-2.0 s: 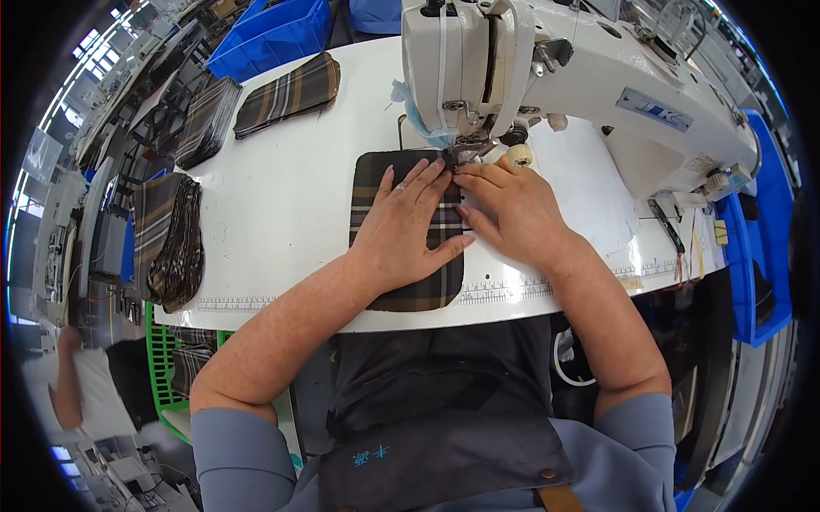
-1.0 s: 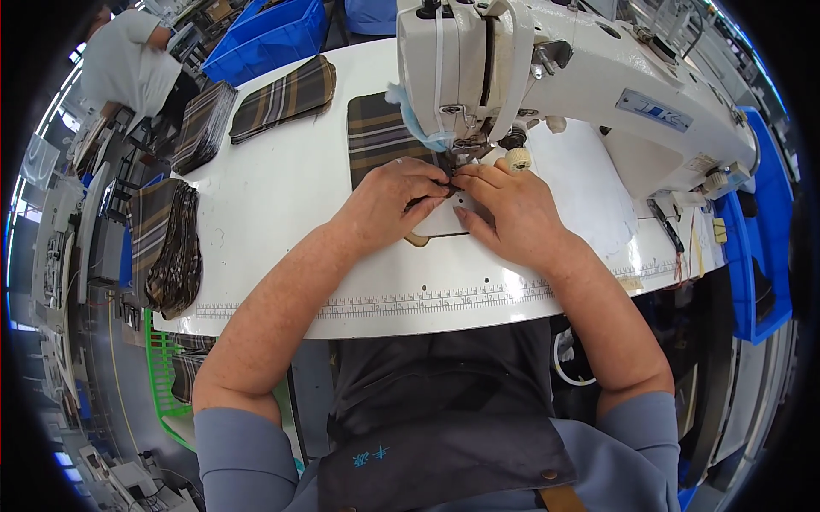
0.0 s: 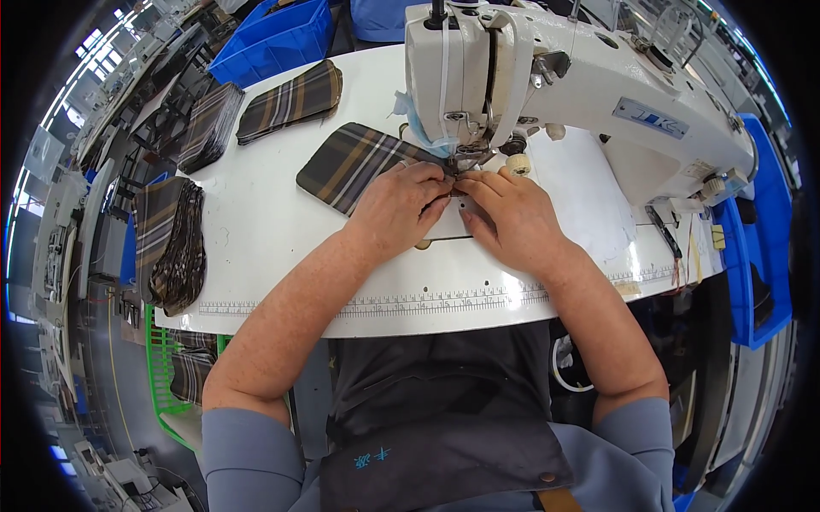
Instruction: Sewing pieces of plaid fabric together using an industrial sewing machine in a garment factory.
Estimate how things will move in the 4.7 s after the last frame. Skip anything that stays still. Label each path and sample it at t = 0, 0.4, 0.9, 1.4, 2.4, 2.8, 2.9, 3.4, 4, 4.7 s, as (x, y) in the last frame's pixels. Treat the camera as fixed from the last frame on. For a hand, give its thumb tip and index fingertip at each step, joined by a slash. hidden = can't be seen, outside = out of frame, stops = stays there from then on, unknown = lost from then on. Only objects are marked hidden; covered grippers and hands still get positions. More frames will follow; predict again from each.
plaid fabric panel: (374, 177) (381, 205) (383, 186) (371, 202) (372, 236) (363, 276) (364, 269) (376, 307) (266, 69) (291, 102)
left hand: (441, 203)/(444, 188) (445, 225)/(447, 205) (437, 230)/(449, 216) (441, 193)/(446, 181) (452, 266)/(447, 202) (414, 350)/(428, 297) (391, 340)/(396, 291) (366, 341)/(379, 313) (243, 70)/(250, 71) (346, 207)/(339, 153)
right hand: (470, 214)/(464, 187) (472, 215)/(464, 188) (473, 212)/(463, 188) (472, 216)/(463, 190) (470, 223)/(457, 189) (402, 277)/(381, 218) (403, 271)/(383, 210) (411, 231)/(399, 180) (408, 225)/(400, 195) (395, 233)/(391, 204)

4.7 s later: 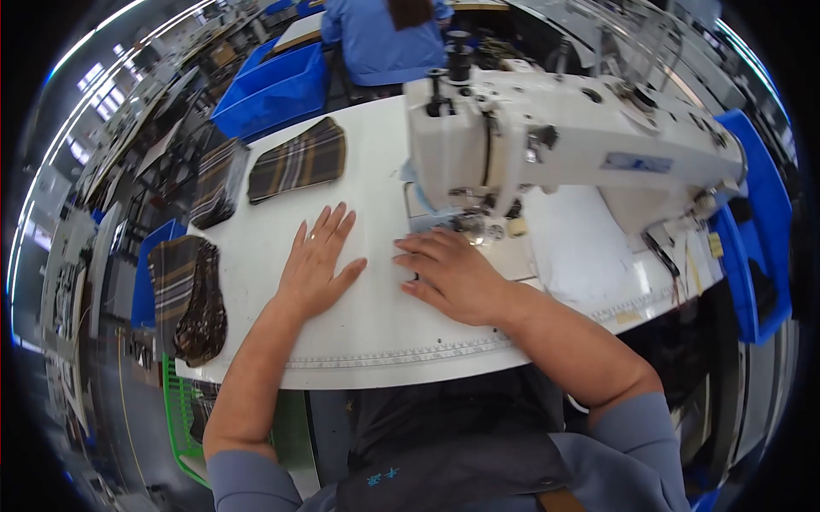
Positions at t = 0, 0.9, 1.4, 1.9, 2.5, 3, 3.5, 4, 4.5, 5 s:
plaid fabric panel: hidden hidden hidden hidden hidden hidden (163, 309) (179, 287) (176, 285) (243, 325)
white lining piece: hidden (575, 236) (575, 228) (536, 334) (460, 339) (437, 349) (447, 335) (452, 334) (453, 330) (440, 337)
left hand: (361, 263)/(350, 211) (527, 388)/(529, 308) (532, 382)/(534, 306) (499, 350)/(499, 268) (463, 339)/(442, 287) (434, 368)/(423, 313) (283, 318)/(269, 304) (190, 331)/(184, 317) (185, 336)/(184, 318) (314, 371)/(315, 359)
right hand: (409, 288)/(404, 261) (595, 233)/(607, 212) (603, 223)/(609, 209) (550, 351)/(553, 320) (463, 336)/(451, 312) (468, 347)/(465, 306) (478, 302)/(473, 273) (481, 304)/(479, 285) (484, 299)/(481, 279) (475, 294)/(473, 297)

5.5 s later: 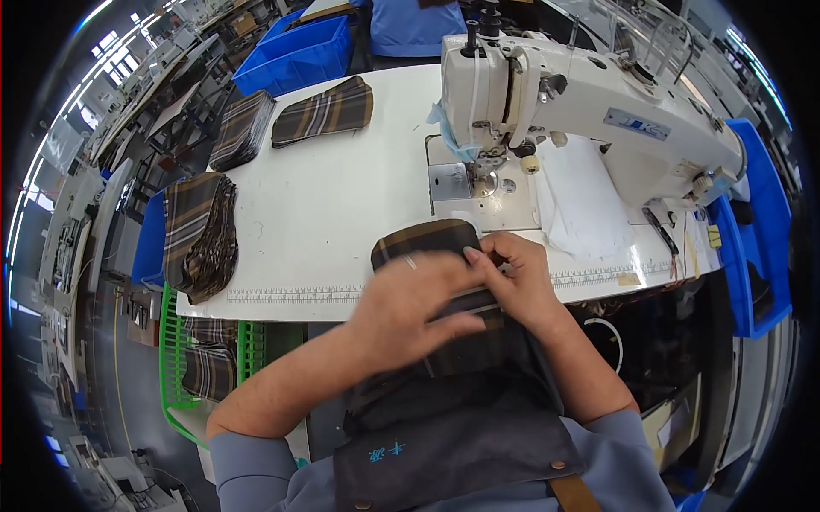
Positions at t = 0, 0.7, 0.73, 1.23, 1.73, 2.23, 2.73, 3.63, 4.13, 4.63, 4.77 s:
plaid fabric panel: (442, 297) (444, 307) (444, 307) (439, 304) (434, 298) (427, 273) (437, 253) (447, 237) (444, 221) stops
left hand: (471, 324)/(472, 281) (431, 254)/(421, 252) (431, 254)/(421, 252) (427, 247)/(414, 247) (427, 236)/(425, 231) (440, 213)/(436, 209) (455, 184)/(448, 179) (454, 206)/(449, 183) (460, 280)/(466, 268) (459, 286)/(467, 278) (456, 290)/(468, 281)
right hand: (469, 255)/(478, 255) (460, 279)/(466, 274) (461, 278)/(467, 274) (458, 272)/(467, 275) (455, 264)/(468, 267) (475, 261)/(456, 248) (483, 220)/(470, 209) (489, 230)/(478, 204) (488, 307)/(493, 267) (483, 320)/(483, 291) (483, 318)/(484, 294)

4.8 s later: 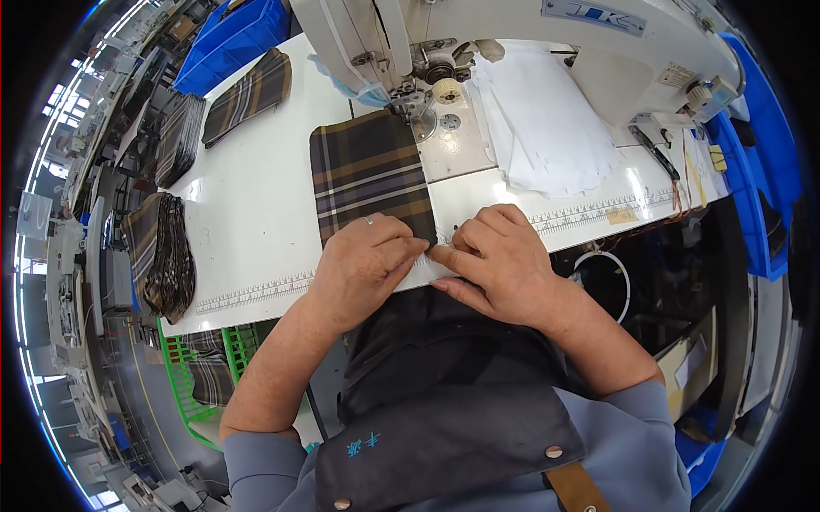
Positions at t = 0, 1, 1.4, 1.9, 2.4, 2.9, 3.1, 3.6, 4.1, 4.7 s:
plaid fabric panel: (372, 183) (370, 183) (371, 181) (370, 183) (364, 164) (355, 119) (350, 109) (337, 166) (341, 165) (326, 134)
left hand: (409, 257)/(420, 245) (416, 251)/(418, 240) (413, 249)/(411, 228) (412, 254)/(415, 236) (415, 215)/(422, 178) (404, 169)/(409, 157) (400, 151)/(403, 140) (406, 161)/(398, 133) (407, 201)/(411, 165) (395, 149)/(401, 137)
right hand: (444, 285)/(440, 257) (447, 259)/(443, 235) (445, 242)/(443, 230) (451, 251)/(447, 241) (444, 226)/(444, 217) (435, 162)/(431, 154) (430, 153)/(423, 143) (433, 153)/(425, 138) (435, 160)/(426, 147) (433, 158)/(421, 139)

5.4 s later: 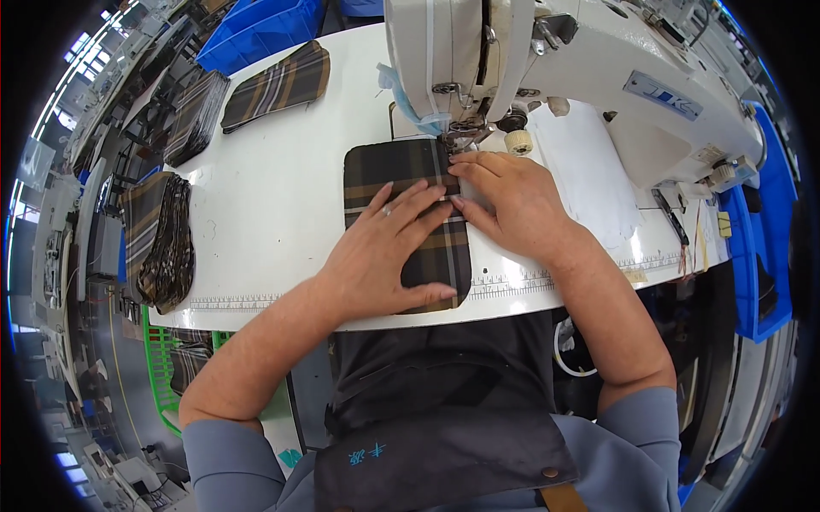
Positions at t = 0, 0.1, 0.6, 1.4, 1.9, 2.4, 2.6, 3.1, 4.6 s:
plaid fabric panel: (405, 223) (403, 222) (399, 170) (359, 153) (361, 181) (365, 192) (366, 193) (371, 185) (396, 205)
left hand: (445, 290)/(446, 207) (440, 299)/(451, 236) (435, 251)/(450, 234) (429, 180)/(437, 164) (438, 206)/(438, 167) (441, 221)/(439, 179) (445, 221)/(439, 179) (439, 230)/(442, 198) (446, 192)/(424, 141)

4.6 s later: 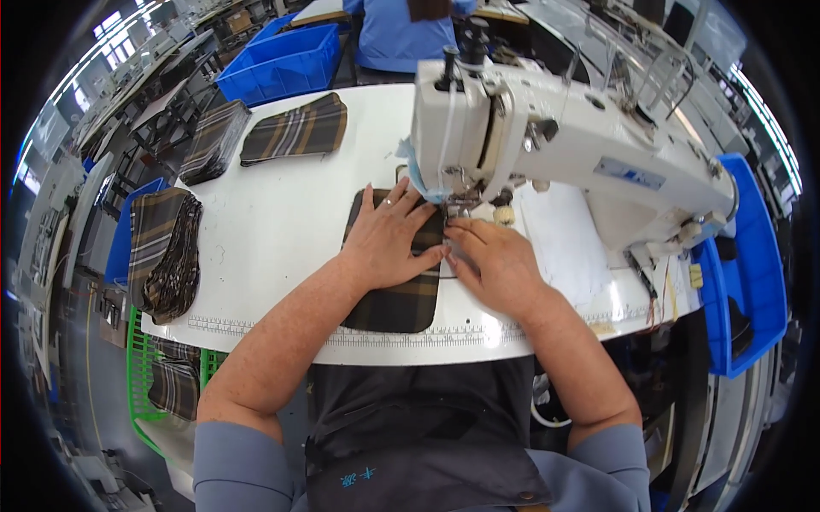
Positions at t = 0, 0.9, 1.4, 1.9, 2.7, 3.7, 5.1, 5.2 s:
plaid fabric panel: (395, 259) (321, 308) (328, 282) (292, 140) (314, 195) (311, 260) (303, 267) (292, 275)
stack of lined plaid panels: (295, 134) (295, 134) (295, 134) (295, 134) (315, 193) (312, 251) (311, 256) (312, 261)
left hand: (440, 251)/(424, 203) (373, 366)/(413, 331) (360, 363)/(363, 303) (263, 166)/(281, 150) (342, 240)/(327, 202) (254, 253)/(240, 245) (270, 266)/(252, 247) (269, 265)/(246, 239)
right hand: (456, 259)/(453, 235) (373, 324)/(351, 280) (376, 289)/(368, 239) (386, 261)/(384, 221) (386, 252)/(393, 211) (351, 240)/(377, 179) (362, 267)/(347, 246) (361, 256)/(344, 236)

